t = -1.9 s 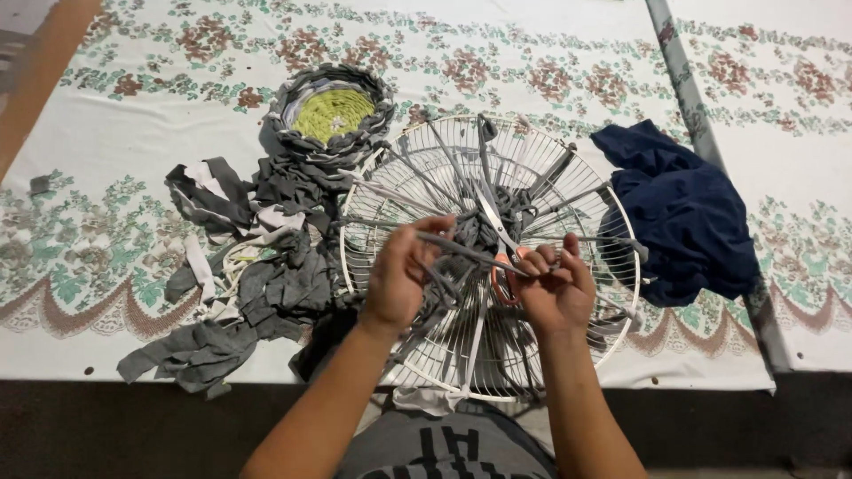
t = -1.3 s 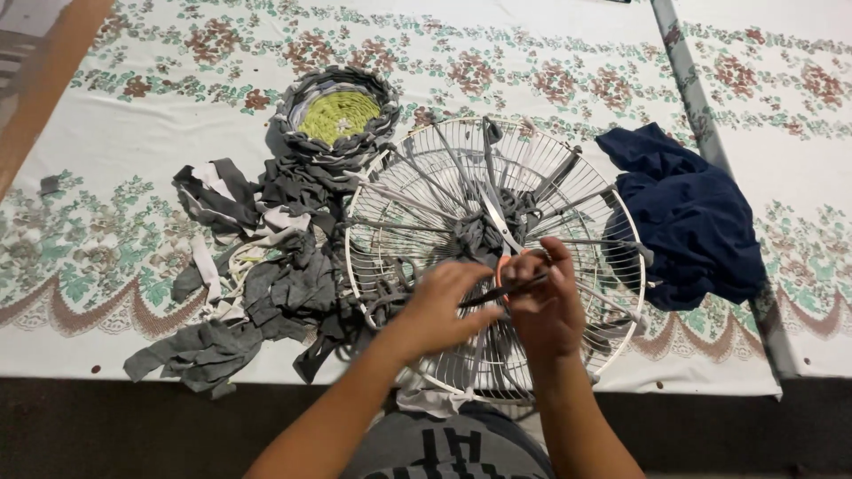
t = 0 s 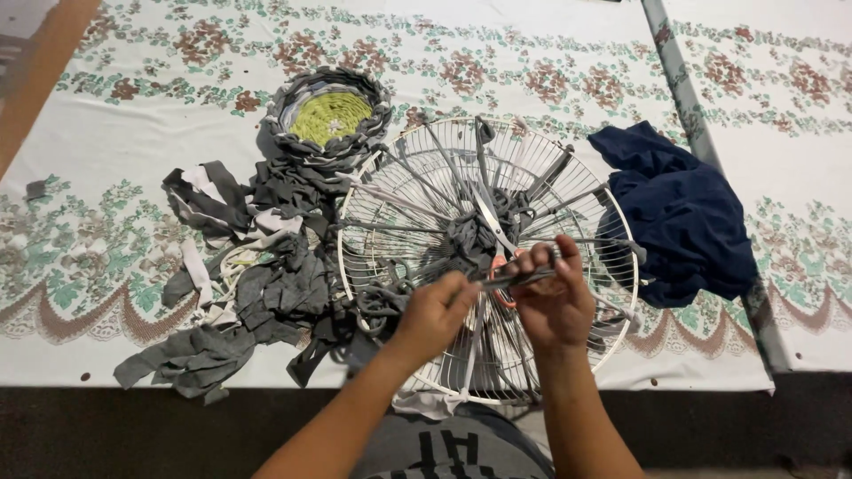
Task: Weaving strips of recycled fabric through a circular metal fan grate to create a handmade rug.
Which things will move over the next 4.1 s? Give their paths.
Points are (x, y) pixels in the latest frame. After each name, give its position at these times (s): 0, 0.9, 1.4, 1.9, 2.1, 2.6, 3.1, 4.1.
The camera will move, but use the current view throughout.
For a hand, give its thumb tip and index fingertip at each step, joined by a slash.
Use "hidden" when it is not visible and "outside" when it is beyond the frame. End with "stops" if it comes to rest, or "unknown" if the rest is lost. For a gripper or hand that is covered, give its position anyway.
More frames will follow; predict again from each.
long thin gray fabric strip: (503, 281) (490, 300) (464, 286) (438, 294) (444, 287) (443, 295) (475, 290) (425, 311)
left hand: (476, 291)/(468, 304) (486, 322)/(482, 307) (462, 291)/(466, 303) (433, 260)/(436, 287) (426, 260)/(428, 291) (410, 246)/(389, 286) (430, 283)/(398, 312) (391, 301)/(396, 289)
right hand: (562, 261)/(562, 233) (542, 262)/(541, 236) (473, 299)/(471, 255) (445, 322)/(442, 282) (442, 310)/(443, 311) (494, 322)/(493, 344) (568, 275)/(568, 305) (474, 313)/(473, 331)

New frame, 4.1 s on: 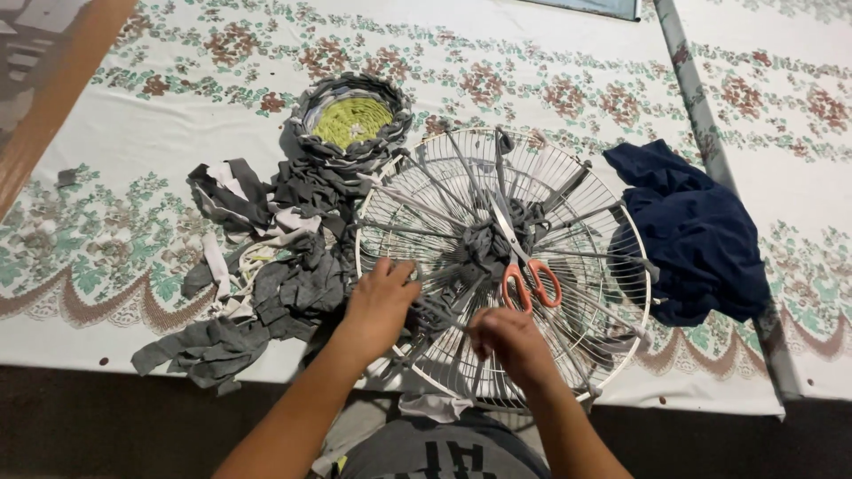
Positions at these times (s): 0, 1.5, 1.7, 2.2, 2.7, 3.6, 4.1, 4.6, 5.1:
long thin gray fabric strip: (439, 317) (609, 261) (616, 283) (520, 296) (588, 296) (566, 303) (581, 316) (590, 325) (578, 335)
left hand: (405, 306)/(411, 293) (438, 294)/(446, 308) (422, 286)/(427, 299) (450, 298)/(449, 310) (469, 308)/(475, 311) (501, 331)/(487, 345) (481, 330)/(478, 343) (488, 320)/(483, 337) (499, 336)/(489, 349)
right hand: (488, 322)/(485, 339) (649, 266)/(655, 256) (635, 269)/(637, 270) (510, 309)/(507, 299) (596, 289)/(589, 274) (533, 323)/(550, 278) (586, 299)/(582, 288) (600, 312)/(599, 311) (606, 310)/(598, 331)

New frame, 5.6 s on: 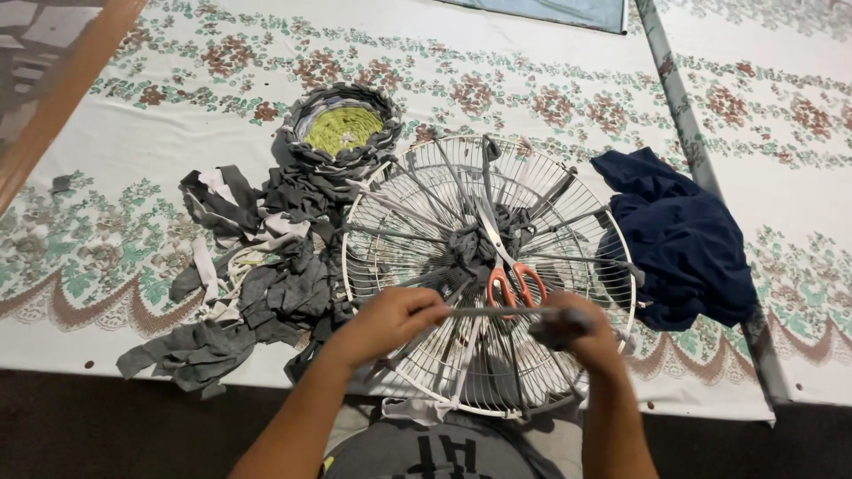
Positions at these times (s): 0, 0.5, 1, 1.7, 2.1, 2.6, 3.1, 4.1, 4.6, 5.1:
orange-handled scissors: (506, 263) (506, 263) (506, 263) (506, 263) (506, 263) (506, 263) (506, 259) (565, 254) (560, 254) (582, 253)
long thin gray fabric strip: (556, 323) (507, 318) (558, 311) (505, 332) (525, 325) (450, 309) (464, 258) (454, 122) (466, 208) (551, 209)
bundle of gray fabric yarn: (473, 249) (473, 249) (473, 249) (473, 249) (473, 249) (473, 249) (481, 242) (464, 111) (464, 234) (455, 220)
left hand: (439, 315)/(436, 325) (471, 319)/(467, 330) (479, 347)/(474, 355) (465, 321)/(454, 337) (497, 331)/(494, 311) (457, 298)/(447, 263) (474, 280)/(478, 224) (452, 136)/(451, 94) (467, 214)/(472, 175) (574, 217)/(570, 193)
right hand: (541, 327)/(538, 315) (489, 332)/(488, 320) (593, 265)/(588, 283) (487, 348)/(491, 338) (569, 285)/(557, 294) (445, 370)/(447, 289) (495, 325)/(497, 260) (570, 288)/(569, 243) (550, 295)/(562, 247) (573, 288)/(589, 243)

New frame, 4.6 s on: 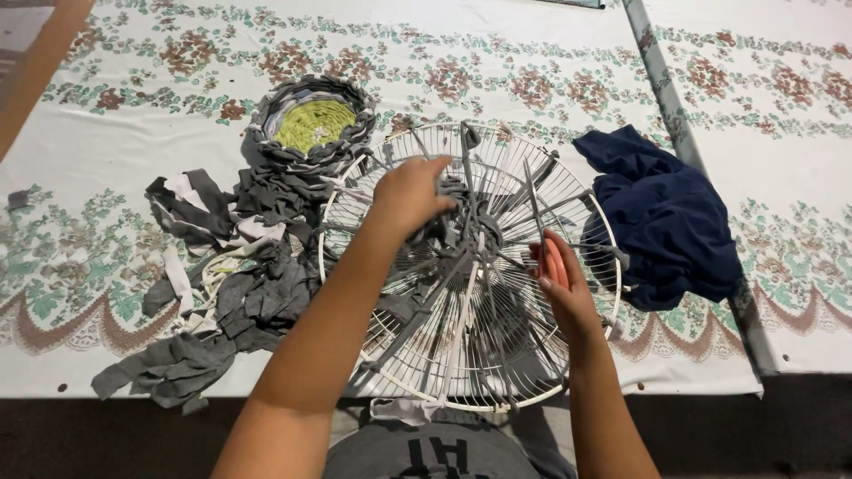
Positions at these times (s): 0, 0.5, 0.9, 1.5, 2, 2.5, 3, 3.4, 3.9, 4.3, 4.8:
orange-handled scissors: (545, 239) (567, 238) (576, 234) (559, 232) (532, 231) (522, 234) stops
long thin gray fabric strip: (445, 197) (528, 195) (523, 251) (503, 234) stops
bundle of gray fabric yarn: (446, 224) (436, 210) (436, 210) (444, 212) (425, 211) (455, 224) (449, 204) (459, 228) (465, 208) (457, 214) (456, 217)
left hand: (449, 203)/(452, 162) (555, 202)/(551, 177) (529, 257)/(537, 241) (438, 248)/(464, 206) (420, 205)/(434, 188) (451, 200)/(469, 199) (456, 193)/(439, 173) (448, 200)/(450, 200) (367, 218)/(367, 190) (358, 322)/(356, 294) (368, 315)/(369, 309)
right hand: (535, 282)/(546, 232) (559, 274)/(574, 226) (567, 270)/(584, 226) (528, 270)/(557, 219) (506, 278)/(525, 229) (445, 240)/(448, 223) (436, 253)/(439, 206) (477, 193)/(451, 181) (458, 216)/(450, 192) (433, 233)/(442, 199) (397, 327)/(375, 298)

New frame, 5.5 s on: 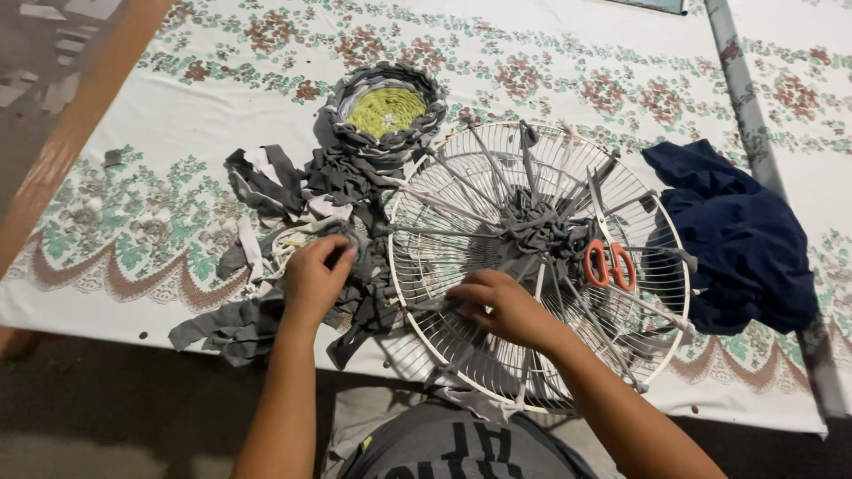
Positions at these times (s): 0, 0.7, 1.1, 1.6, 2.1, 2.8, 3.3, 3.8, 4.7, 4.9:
orange-handled scissors: (606, 242) (606, 242) (606, 242) (606, 242) (606, 242) (606, 242) (606, 242) (604, 248) (524, 306) (528, 307)
wide gray fabric strip: (343, 255) (518, 251) (465, 226) (442, 261) (504, 286) (476, 292) (512, 295) (496, 287) (421, 254) (423, 254)
left hand: (352, 254)/(348, 245) (444, 257)/(448, 252) (313, 185)/(319, 195) (336, 216)/(307, 190) (494, 303)/(489, 292) (418, 298)/(414, 288) (515, 312)/(518, 294) (506, 284)/(507, 269) (418, 221)/(418, 218) (419, 222)/(419, 218)
right hand: (463, 310)/(452, 294) (623, 226)/(617, 219) (589, 262)/(592, 248) (536, 295)/(531, 270) (530, 303)/(527, 282) (527, 289)/(531, 285) (526, 292)/(527, 281) (590, 262)/(613, 238) (553, 327)/(506, 306) (555, 325)/(507, 312)

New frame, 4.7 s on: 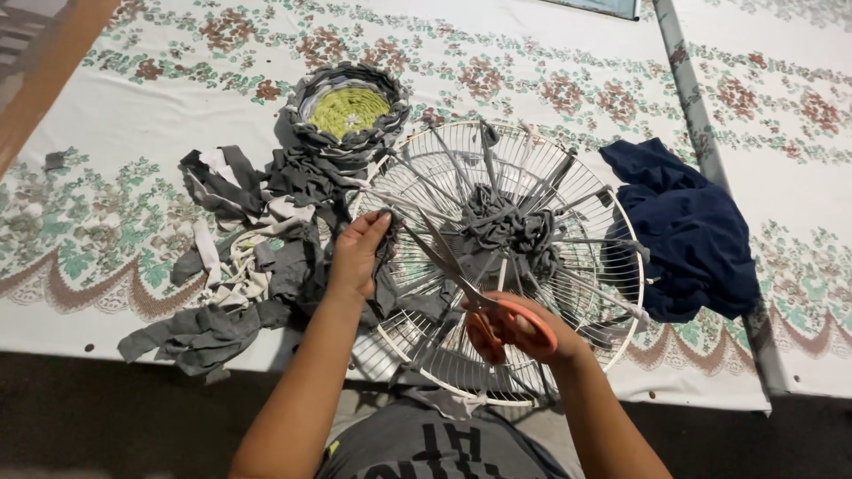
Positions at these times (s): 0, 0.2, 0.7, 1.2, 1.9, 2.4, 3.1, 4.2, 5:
orange-handled scissors: (477, 295) (482, 296) (481, 294) (484, 294) (484, 294) (490, 292) (488, 290) (490, 300) (531, 254)
wide gray fabric strip: (386, 253) (387, 253) (395, 253) (398, 252) (402, 255) (405, 252) (432, 269) (446, 284) (469, 279)
left hand: (383, 219)/(383, 217) (384, 220)/(384, 217) (396, 226)/(395, 219) (399, 224)/(399, 219) (410, 226)/(408, 222) (404, 221)/(409, 226) (441, 251)/(438, 251) (450, 276)/(448, 272) (461, 282)/(473, 289)
right hand: (514, 318)/(470, 301) (516, 316)/(471, 307) (513, 312)/(466, 305) (521, 310)/(472, 305) (527, 298)/(476, 302) (537, 297)/(480, 295) (530, 300)/(473, 298) (520, 315)/(484, 315) (489, 294)/(486, 277)

